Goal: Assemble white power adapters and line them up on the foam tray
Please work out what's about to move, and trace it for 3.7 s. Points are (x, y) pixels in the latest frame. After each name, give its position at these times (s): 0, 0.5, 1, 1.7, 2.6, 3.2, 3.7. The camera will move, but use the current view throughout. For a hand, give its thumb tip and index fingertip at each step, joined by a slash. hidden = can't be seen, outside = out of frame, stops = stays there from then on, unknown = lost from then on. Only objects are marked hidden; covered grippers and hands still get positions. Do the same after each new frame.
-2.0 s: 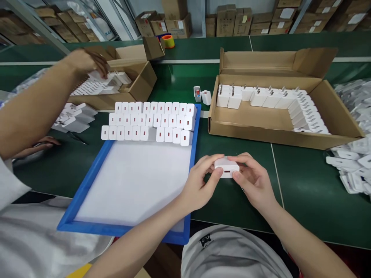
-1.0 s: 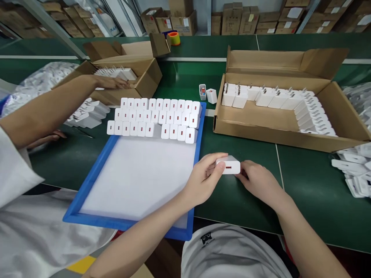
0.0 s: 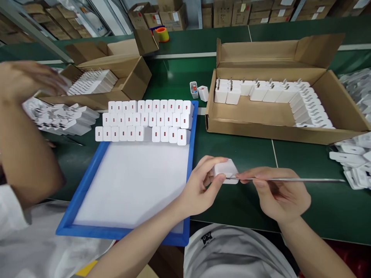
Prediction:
white power adapter: (227, 171) (225, 173) (224, 171) (220, 169) (132, 143) (144, 141) (149, 138)
metal tweezers: (287, 180) (293, 195) (290, 194) (235, 167) stops
left hand: (224, 174)/(228, 163) (221, 175)/(227, 164) (221, 177)/(226, 163) (217, 164)/(217, 163) (127, 141)/(135, 140) (132, 146)/(137, 147) (139, 140)/(141, 141)
right hand: (254, 181)/(255, 179) (257, 192)/(260, 186) (253, 189)/(255, 184) (243, 157)/(232, 153) (242, 162)/(235, 148) (243, 161)/(234, 152) (238, 163)/(230, 158)

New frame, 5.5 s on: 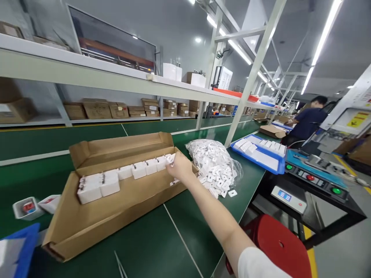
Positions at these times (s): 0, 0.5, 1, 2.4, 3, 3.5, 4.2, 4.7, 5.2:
white power adapter body: (170, 160) hidden hidden outside outside outside outside outside outside

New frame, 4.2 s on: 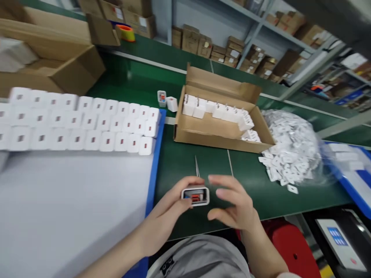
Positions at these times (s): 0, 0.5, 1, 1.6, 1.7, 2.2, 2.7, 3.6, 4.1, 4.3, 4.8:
white power adapter body: (195, 196) (193, 186) (194, 188) (194, 194) (193, 194) (186, 186) (193, 184) (194, 182) (193, 179) (194, 180) (194, 176)
white adapter end cover: hidden (266, 158) (269, 156) (233, 180) (201, 198) (187, 187) (193, 185) (194, 185) (193, 183) (194, 184) (194, 176)
left hand: (191, 193)/(202, 184) (191, 183)/(198, 184) (191, 187)/(200, 186) (184, 179)/(201, 187) (183, 178)/(201, 185) (181, 174)/(198, 179) (191, 177)/(201, 176) (191, 178)/(198, 170) (189, 179)/(195, 171) (190, 180)/(196, 172) (188, 170)/(193, 177)
right hand: (219, 204)/(220, 189) (264, 157)/(267, 153) (270, 159)/(266, 158) (243, 189)/(237, 182) (217, 204)/(204, 202) (199, 194)/(187, 190) (206, 181)/(202, 172) (199, 183)/(197, 179) (197, 186)/(195, 172) (198, 186)/(195, 174) (202, 175)/(194, 174)

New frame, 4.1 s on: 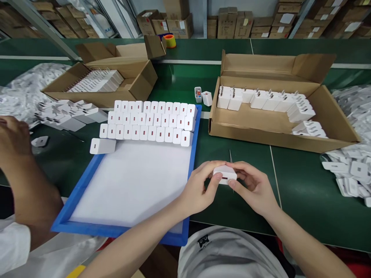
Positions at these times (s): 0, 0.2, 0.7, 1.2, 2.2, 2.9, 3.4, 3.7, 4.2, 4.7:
metal tweezers: (231, 157) (231, 157) (231, 157) (231, 157) (231, 157) (231, 157) (231, 157) (231, 157) (231, 157) (266, 150)
white power adapter body: (225, 174) (226, 175) (226, 170) (222, 174) (225, 177) (224, 182) (225, 179) (226, 179) (223, 172) (224, 171)
white adapter end cover: (225, 178) (226, 179) (226, 171) (224, 169) (225, 183) (224, 190) (226, 184) (226, 183) (223, 173) (224, 175)
left hand: (221, 173)/(228, 165) (222, 174)/(229, 167) (220, 164)/(225, 171) (220, 159)/(222, 180) (214, 175)/(228, 165) (229, 189)/(232, 170) (222, 175)/(230, 170) (222, 175)/(228, 169) (221, 167)/(228, 166) (223, 168)/(226, 164)
right hand: (229, 181)/(227, 167) (230, 181)/(228, 168) (235, 171)/(226, 169) (232, 168)/(226, 175) (232, 190)/(232, 172) (232, 194)/(230, 176) (233, 189)/(230, 173) (231, 184)/(229, 174) (246, 164)/(240, 159) (256, 161)/(256, 161)

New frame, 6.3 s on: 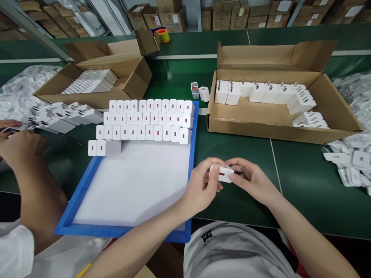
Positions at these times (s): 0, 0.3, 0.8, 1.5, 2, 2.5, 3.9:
metal tweezers: (242, 170) (246, 172) (242, 173) (252, 168) (248, 168) (250, 167) (267, 167)
white power adapter body: (222, 173) (223, 174) (222, 172) (230, 172) (228, 175) (225, 171) (183, 154)
white adapter end cover: (222, 175) (223, 177) (222, 175) (230, 178) (228, 178) (224, 174) (183, 155)
left hand: (219, 164)/(225, 168) (220, 168)/(226, 166) (215, 169)/(225, 165) (221, 173)/(227, 163) (223, 172)/(226, 166) (221, 165)/(224, 166) (183, 155)/(181, 162)
right hand: (226, 174)/(224, 168) (227, 176)/(227, 170) (226, 180)/(225, 168) (232, 180)/(233, 167) (234, 174)/(229, 172) (233, 170)/(229, 169) (246, 165)/(240, 155)

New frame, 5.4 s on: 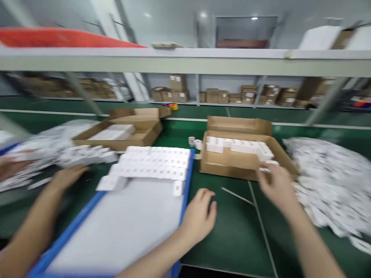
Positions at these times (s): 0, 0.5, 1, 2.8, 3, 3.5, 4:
white power adapter body: (269, 165) (252, 191) (234, 219) hidden (218, 199) stops
white adapter end cover: hidden hidden hidden (235, 184) (231, 187) (226, 202) (227, 198)

